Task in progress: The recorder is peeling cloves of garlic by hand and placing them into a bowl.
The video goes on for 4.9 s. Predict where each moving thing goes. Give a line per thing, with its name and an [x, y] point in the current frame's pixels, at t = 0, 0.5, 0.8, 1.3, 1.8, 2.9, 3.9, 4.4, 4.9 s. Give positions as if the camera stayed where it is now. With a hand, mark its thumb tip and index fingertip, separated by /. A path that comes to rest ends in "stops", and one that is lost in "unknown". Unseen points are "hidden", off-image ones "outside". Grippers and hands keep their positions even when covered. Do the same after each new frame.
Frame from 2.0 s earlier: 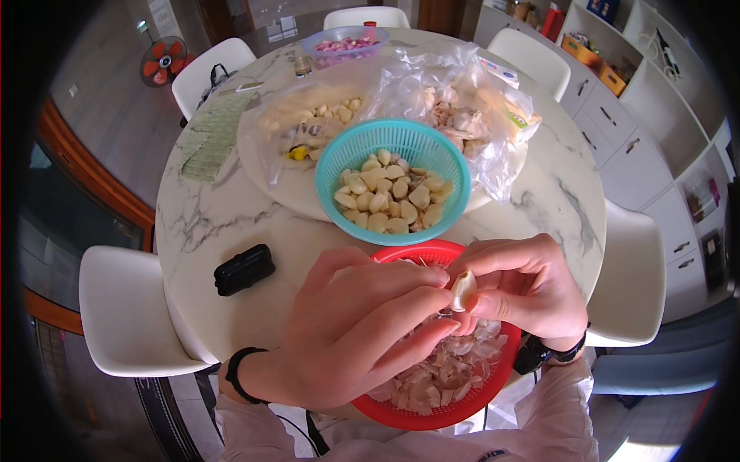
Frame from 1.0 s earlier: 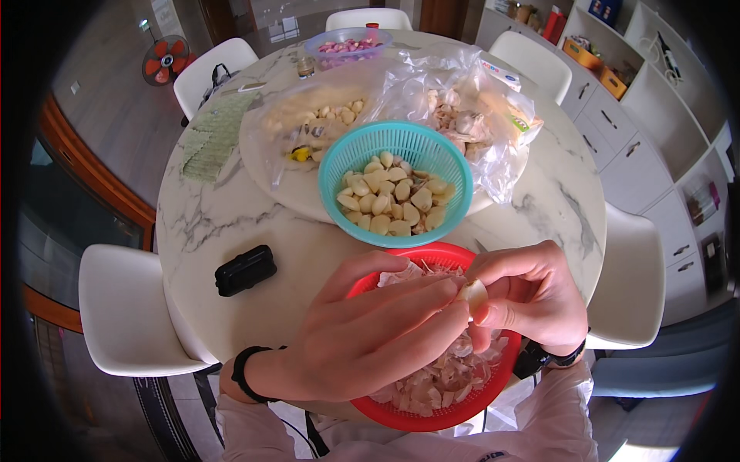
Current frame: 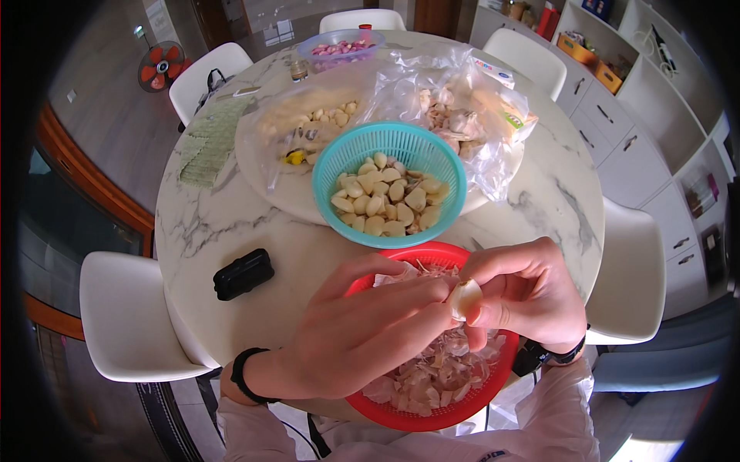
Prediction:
garlic clove: [465, 300] [454, 297] [456, 296] [452, 293] [451, 298] [449, 289] [454, 286] [461, 302] [458, 307]
left hand: [431, 326]/[447, 304] [416, 310]/[433, 299] [426, 315]/[433, 291] [423, 321]/[430, 291] [424, 315]/[433, 283] [421, 303]/[430, 277] [414, 312]/[421, 297] [446, 334]/[457, 296] [440, 337]/[450, 308]
right hand: [472, 316]/[450, 295] [455, 314]/[437, 293] [460, 310]/[437, 291] [470, 305]/[443, 277] [469, 315]/[463, 291] [457, 310]/[461, 294] [464, 304]/[447, 265] [476, 308]/[457, 282] [472, 317]/[454, 291]

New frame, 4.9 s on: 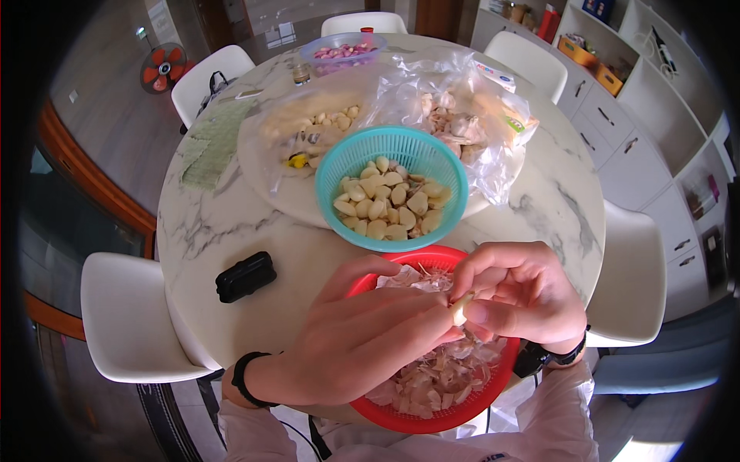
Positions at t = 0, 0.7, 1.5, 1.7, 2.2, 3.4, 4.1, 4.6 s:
left hand: [442, 340]/[453, 311] [443, 337]/[448, 312] [433, 334]/[448, 315] [436, 329]/[447, 320] [433, 323]/[439, 320] [443, 335]/[446, 310] [429, 333]/[453, 301] [439, 330]/[445, 312]
right hand: [475, 319]/[456, 294] [471, 317]/[452, 296] [478, 324]/[455, 300] [478, 324]/[455, 303] [467, 324]/[447, 309] [473, 316]/[454, 298] stops

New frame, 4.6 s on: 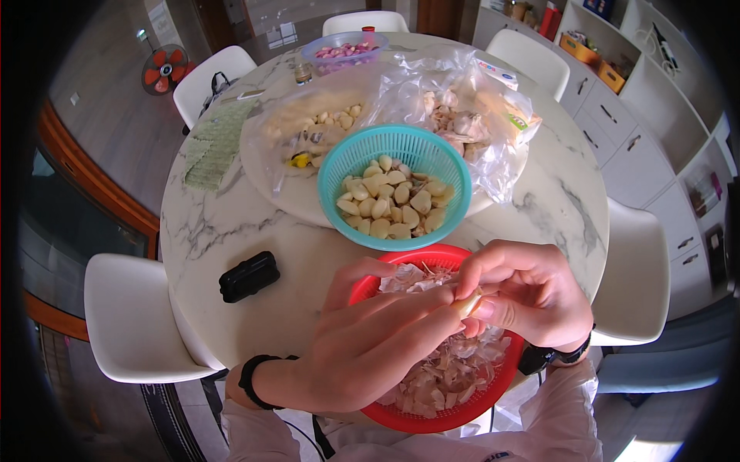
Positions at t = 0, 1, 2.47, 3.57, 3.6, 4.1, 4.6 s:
garlic clove: [467, 305] [464, 309] [453, 306] [462, 278] [463, 280] [455, 301] [451, 299]
left hand: [442, 330]/[447, 312] [432, 325]/[447, 307] [435, 335]/[447, 315] [423, 328]/[436, 317] [423, 328]/[437, 312] [433, 334]/[445, 306] [421, 339]/[444, 302]
right hand: [480, 313]/[459, 293] [477, 315]/[456, 295] [467, 312]/[451, 297] [484, 270]/[460, 256] [484, 271]/[461, 258] [477, 296]/[466, 286] [470, 301]/[463, 288]

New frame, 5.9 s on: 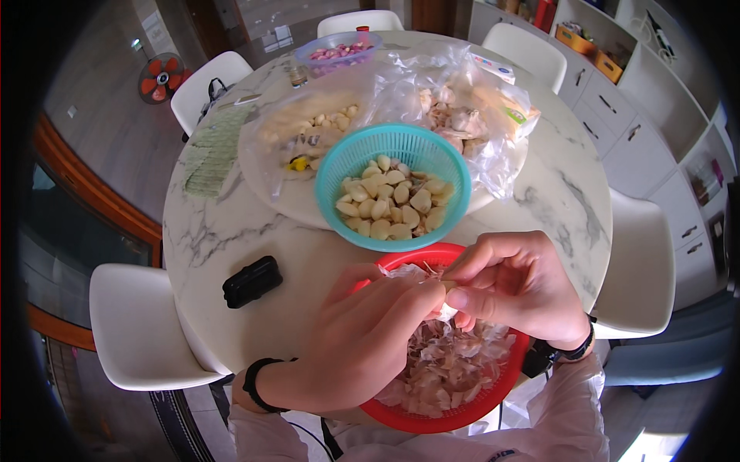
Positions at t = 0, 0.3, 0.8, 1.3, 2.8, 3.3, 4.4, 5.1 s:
garlic clove: [446, 301] [447, 301] [461, 260] [448, 281] [443, 297] [462, 275] [448, 296] [446, 312]
left hand: [418, 302]/[430, 302] [415, 303]/[429, 306] [398, 311]/[411, 305] [415, 313]/[421, 282] [408, 315]/[413, 307] [395, 308]/[401, 285] [425, 317]/[427, 292] [426, 330]/[432, 297]
right hand: [460, 302]/[453, 291] [464, 302]/[457, 285] [488, 258]/[460, 233] [473, 291]/[445, 253] [465, 301]/[436, 278] [485, 291]/[465, 254] [468, 316]/[456, 285] [459, 335]/[456, 303]

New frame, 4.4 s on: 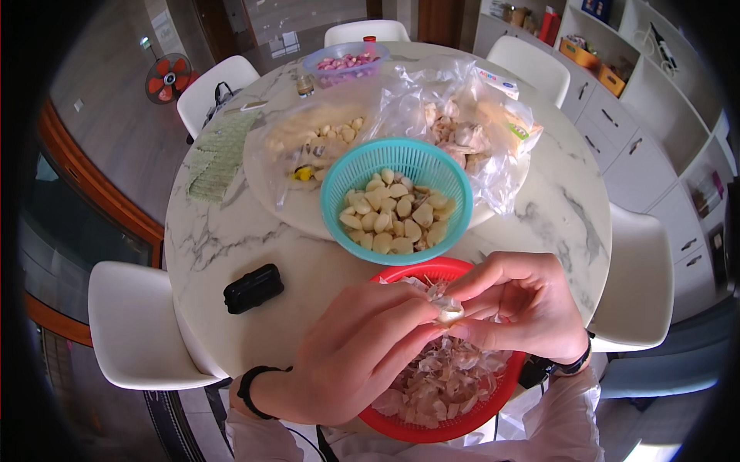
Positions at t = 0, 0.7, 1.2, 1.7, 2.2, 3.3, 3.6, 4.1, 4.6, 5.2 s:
garlic clove: [447, 310] [445, 325] [450, 316] [444, 313] [450, 316] [434, 319] [434, 323] stops
left hand: [424, 329]/[428, 306] [425, 342]/[432, 311] [425, 337]/[425, 309] [420, 331]/[428, 313] [394, 328]/[398, 310] [427, 340]/[430, 299] [426, 342]/[429, 302] [435, 346]/[435, 300] [437, 347]/[433, 310] unknown
right hand: [466, 329]/[456, 300] [458, 348]/[455, 317] [467, 336]/[459, 306] [464, 335]/[456, 306] [476, 332]/[457, 300] [460, 335]/[446, 306] [460, 332]/[457, 314] [459, 331]/[465, 319] [459, 327]/[461, 317] [466, 333]/[461, 321]

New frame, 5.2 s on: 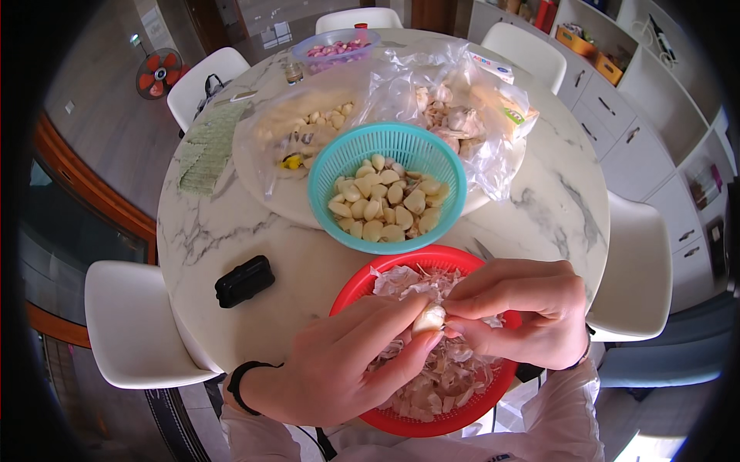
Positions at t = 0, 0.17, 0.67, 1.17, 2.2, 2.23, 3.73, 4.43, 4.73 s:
right hand: [461, 327]/[455, 314] [459, 326]/[456, 315] [457, 321]/[461, 314] [469, 326]/[476, 314] [485, 308]/[468, 281] [484, 311]/[468, 284] [464, 327]/[459, 305] [460, 322]/[460, 309] [455, 320]/[449, 310]

